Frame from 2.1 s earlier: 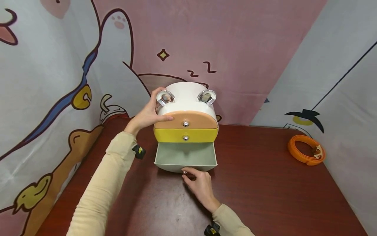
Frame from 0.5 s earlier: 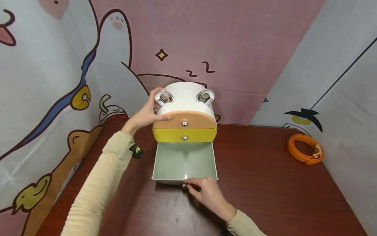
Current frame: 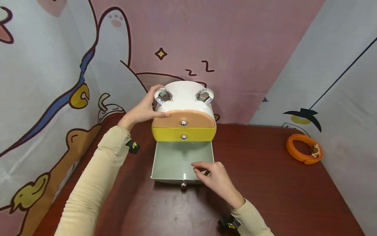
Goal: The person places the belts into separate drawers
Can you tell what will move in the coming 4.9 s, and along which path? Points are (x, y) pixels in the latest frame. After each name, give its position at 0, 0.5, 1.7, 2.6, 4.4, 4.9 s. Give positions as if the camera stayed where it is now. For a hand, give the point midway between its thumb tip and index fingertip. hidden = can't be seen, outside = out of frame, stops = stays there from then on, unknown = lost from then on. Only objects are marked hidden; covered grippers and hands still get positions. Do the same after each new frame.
coiled orange belt: (304, 149) (304, 149) (304, 149) (304, 149) hidden (282, 150)
right hand: (197, 168) (219, 158) (250, 161) (278, 155) unknown

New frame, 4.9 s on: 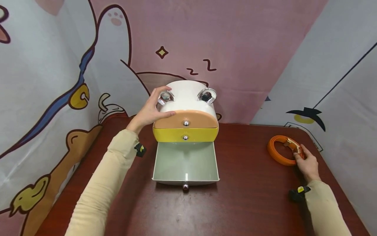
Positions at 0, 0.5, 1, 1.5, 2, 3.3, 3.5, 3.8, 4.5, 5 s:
coiled orange belt: (286, 150) (280, 152) (273, 152) (260, 151) (251, 151) (234, 154) (234, 153) (235, 153) (225, 156) (210, 160)
right hand: (306, 148) (298, 147) (290, 147) (276, 145) (264, 144) (246, 144) (247, 143) (248, 142) (237, 144) (221, 146)

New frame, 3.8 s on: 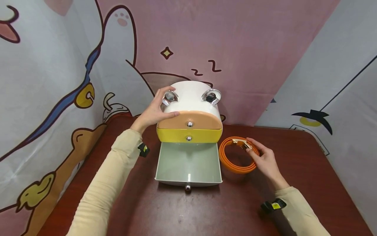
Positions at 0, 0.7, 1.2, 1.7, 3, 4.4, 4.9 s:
coiled orange belt: (239, 155) (228, 158) (213, 162) (199, 162) (188, 162) stops
right hand: (252, 144) (241, 146) (225, 148) (211, 149) (198, 151) (189, 159) (192, 170)

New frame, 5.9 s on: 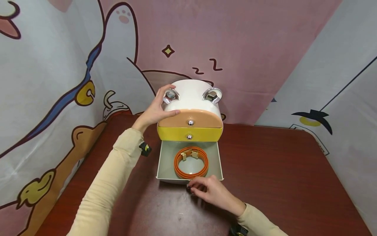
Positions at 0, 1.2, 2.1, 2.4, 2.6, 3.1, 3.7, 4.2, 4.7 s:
pale green drawer: (190, 165) (189, 160) (190, 156) (190, 155) (190, 154) (190, 151) (189, 148) (189, 146) (189, 144)
right hand: (194, 189) (193, 181) (194, 172) (194, 168) (194, 166) (193, 159) (193, 152) (193, 149) (192, 147)

